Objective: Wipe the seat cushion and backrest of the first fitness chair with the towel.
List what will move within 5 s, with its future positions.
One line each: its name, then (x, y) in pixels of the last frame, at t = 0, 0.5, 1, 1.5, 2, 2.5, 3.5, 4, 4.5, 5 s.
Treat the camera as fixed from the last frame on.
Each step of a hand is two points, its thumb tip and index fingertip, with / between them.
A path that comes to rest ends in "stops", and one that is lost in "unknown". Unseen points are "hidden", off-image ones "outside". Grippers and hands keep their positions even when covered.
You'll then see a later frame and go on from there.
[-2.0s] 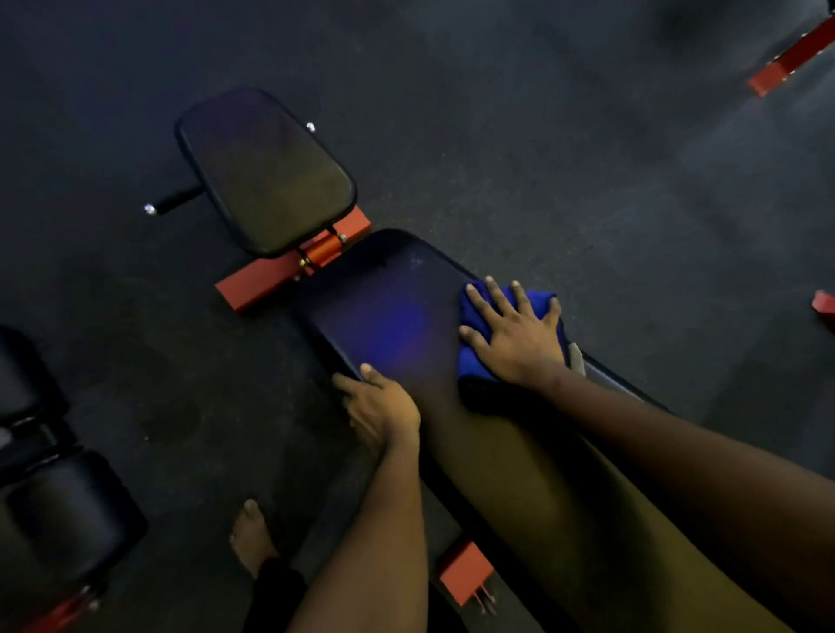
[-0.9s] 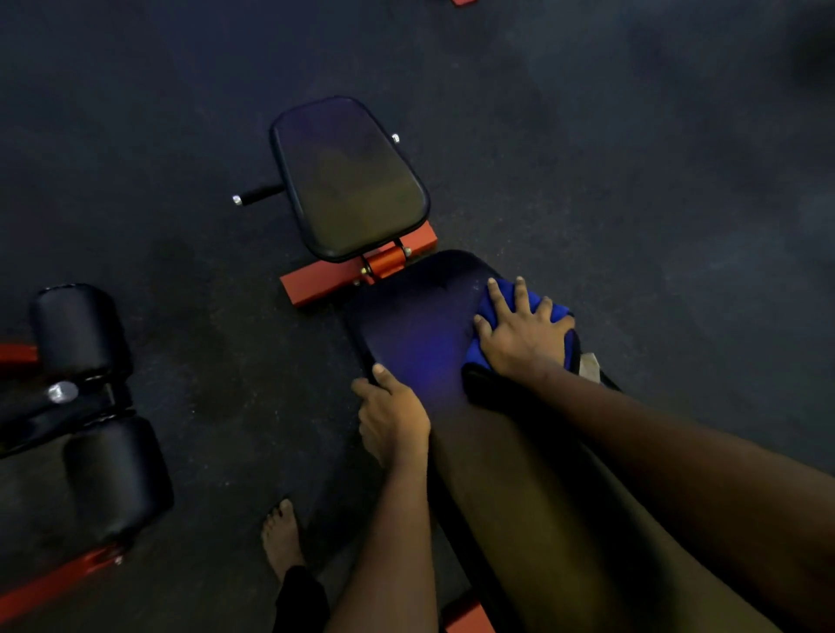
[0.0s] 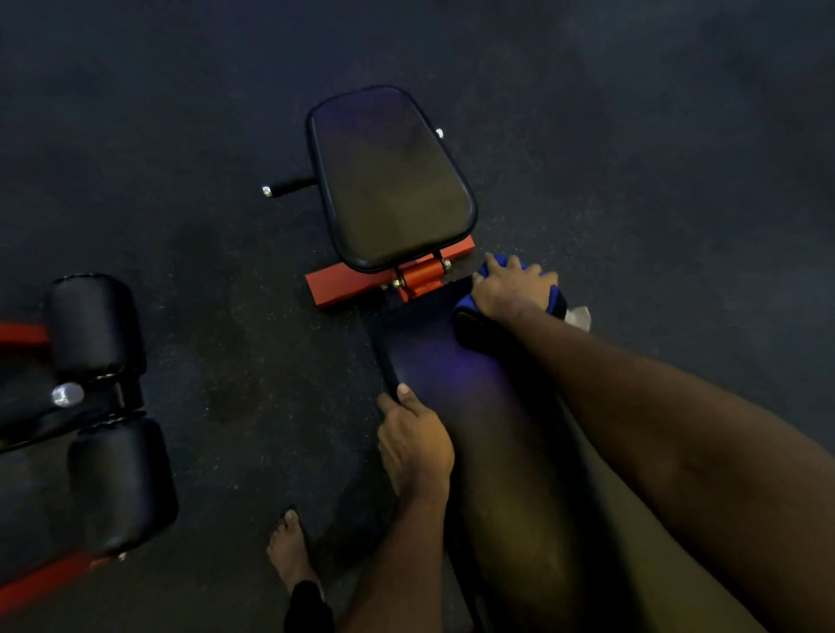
blue and black towel: (508, 300) (496, 295) (491, 290) (467, 326) (418, 385) (464, 508) outside outside outside (632, 532)
left hand: (400, 388)/(398, 395) (400, 386)/(399, 393) (399, 385)/(398, 394) (395, 389)/(398, 393) (326, 403)/(349, 404) (320, 425)/(347, 427) (415, 492)/(421, 474) (470, 568)/(447, 521) (452, 546)/(447, 533) (414, 435)/(398, 413)
right hand: (479, 275)/(492, 261) (465, 275)/(472, 266) (465, 279)/(461, 268) (432, 313)/(417, 298) (383, 402)/(367, 379) (413, 522)/(396, 459) outside/(499, 545) outside (636, 591)/(653, 513) (568, 473)/(599, 417)

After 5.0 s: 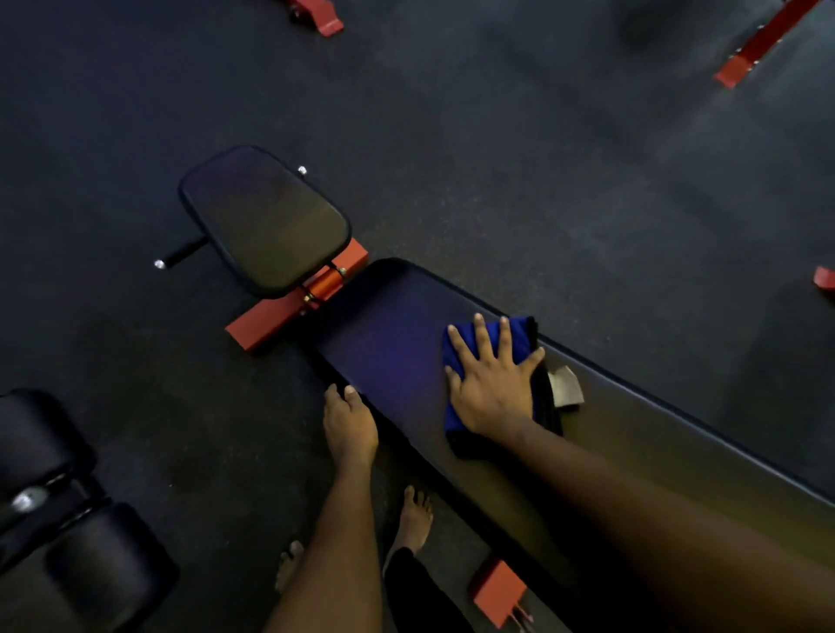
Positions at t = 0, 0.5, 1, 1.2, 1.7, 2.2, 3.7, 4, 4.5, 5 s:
blue and black towel: (496, 381) (399, 293) (344, 304) (343, 342) (332, 343) (371, 293) (384, 274) (366, 289) (343, 301) (349, 295)
left hand: (346, 387)/(332, 383) (330, 389)/(319, 379) (330, 389)/(319, 374) (337, 399)/(320, 379) (335, 395)/(320, 377) (329, 388)/(318, 375) (301, 349)/(304, 342) (292, 359)/(301, 346) stops
right hand: (448, 364)/(456, 324) (364, 289)/(364, 267) (314, 306)/(308, 301) (324, 355)/(300, 346) (313, 356)/(294, 349) (347, 296)/(338, 285) (368, 257)/(379, 261) (339, 275)/(350, 276) (312, 290)/(326, 291) (322, 283)/(333, 286)

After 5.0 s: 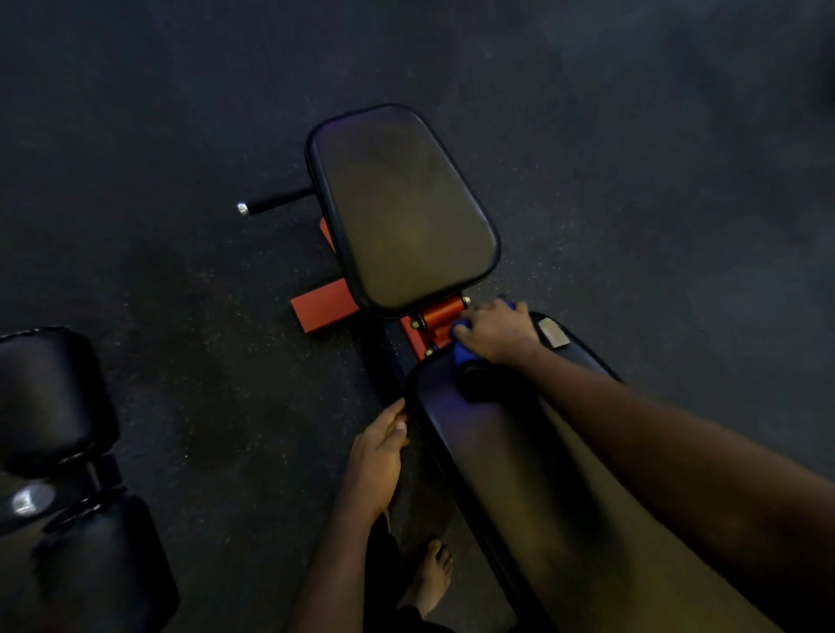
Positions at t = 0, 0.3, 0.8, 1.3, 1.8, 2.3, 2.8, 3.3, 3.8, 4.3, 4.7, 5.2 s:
blue and black towel: (485, 350) (452, 366) (425, 392) (430, 409) (467, 468) (506, 534) (651, 570) outside (735, 583) (608, 452) (618, 410) (651, 450)
left hand: (398, 425)/(403, 399) (366, 428)/(385, 420) (331, 454)/(346, 444) (341, 465)/(357, 454) (372, 475)/(386, 462) (416, 493)/(421, 461) (450, 498)/(468, 473) (472, 538)/(493, 512) (533, 377)/(545, 374) (555, 318)/(561, 322) (550, 310)/(554, 314) (551, 307)/(557, 316)
right hand: (459, 324)/(465, 325) (421, 350)/(428, 347) (389, 401)/(393, 384) (397, 428)/(391, 406) (427, 498)/(414, 455) (458, 544)/(443, 490) (608, 534)/(623, 477) outside/(583, 579) (685, 536)/outside (587, 432)/(626, 399) (582, 371)/(613, 342) (659, 385)/(649, 393)

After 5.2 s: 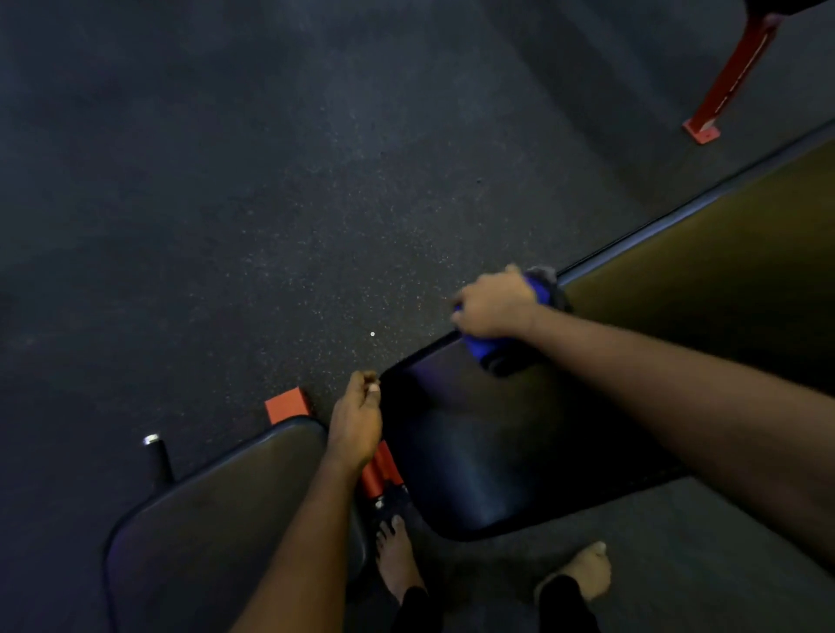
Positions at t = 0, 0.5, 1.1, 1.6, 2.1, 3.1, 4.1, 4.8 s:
blue and black towel: (511, 326) (552, 306) (693, 228) (788, 183) outside outside outside outside
left hand: (372, 387)/(381, 382) (406, 359)/(417, 354) (525, 298)/(530, 294) (614, 253)/(618, 252) (693, 203)/(687, 210) outside outside outside
right hand: (455, 311)/(459, 308) (491, 294)/(500, 296) (628, 206)/(639, 215) (705, 161)/(728, 181) (791, 123)/(782, 136) outside outside outside

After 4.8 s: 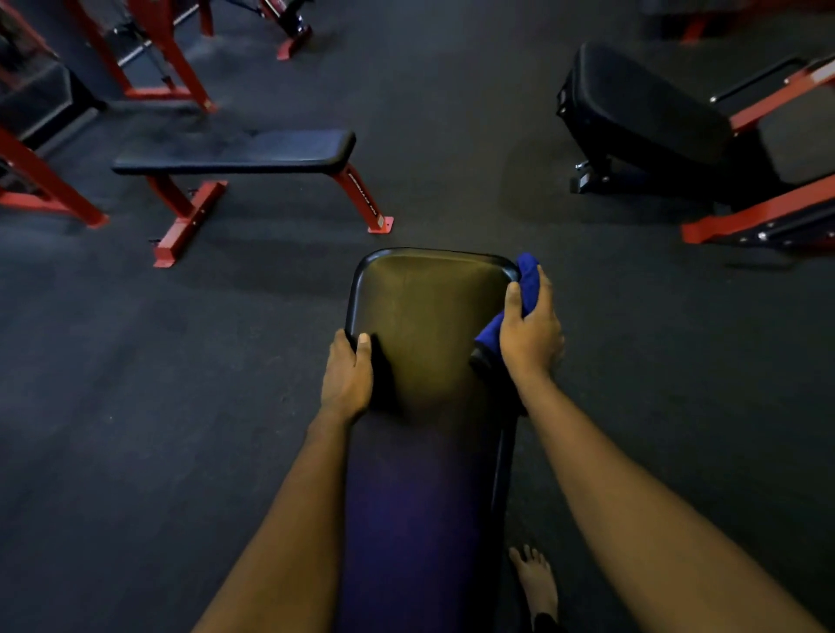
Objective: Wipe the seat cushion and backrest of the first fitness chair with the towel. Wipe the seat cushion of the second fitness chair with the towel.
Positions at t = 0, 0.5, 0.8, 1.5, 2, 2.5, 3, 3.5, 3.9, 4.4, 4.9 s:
blue and black towel: (509, 324) (506, 395) (498, 424) (489, 510) (492, 505) (483, 595) outside outside outside outside (570, 632)
left hand: (362, 334)/(350, 334) (346, 363)/(354, 365) (349, 372)/(353, 369) (345, 437)/(329, 421) (336, 503)/(328, 492) (336, 521)/(326, 504) (329, 557)/(323, 541) (315, 602)/(327, 590) outside/(369, 605) outside (539, 564)/(488, 509)
right hand: (518, 286)/(544, 272) (528, 364)/(534, 367) (519, 404)/(529, 401) (495, 485)/(519, 457) (485, 481)/(514, 450) (486, 565)/(515, 532) outside/(491, 614) outside outside outside (680, 459)/(656, 451)

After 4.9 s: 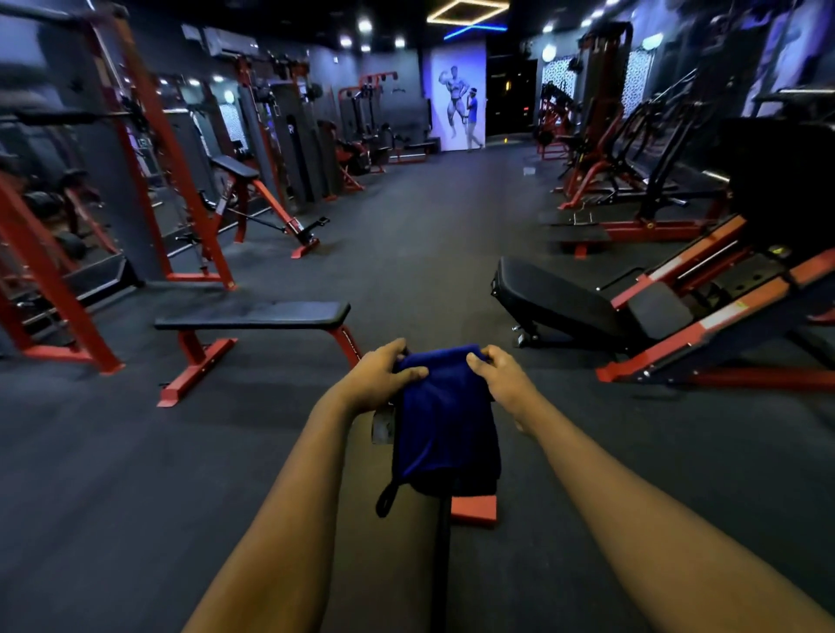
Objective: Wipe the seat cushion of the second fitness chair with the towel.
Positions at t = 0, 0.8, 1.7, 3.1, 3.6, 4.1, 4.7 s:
blue and black towel: (445, 420) (527, 343) (481, 278) (507, 247) (499, 246) (440, 253) (347, 246)
left hand: (426, 370)/(414, 367) (504, 312)/(510, 297) (430, 263)/(440, 263) (489, 211)/(488, 224) (476, 243)/(475, 235) (420, 238)/(420, 231) (327, 236)/(326, 236)
right hand: (468, 358)/(467, 363) (526, 310)/(525, 307) (530, 247)/(525, 252) (494, 230)/(495, 229) (495, 226)/(497, 219) (443, 241)/(439, 243) (351, 234)/(351, 235)

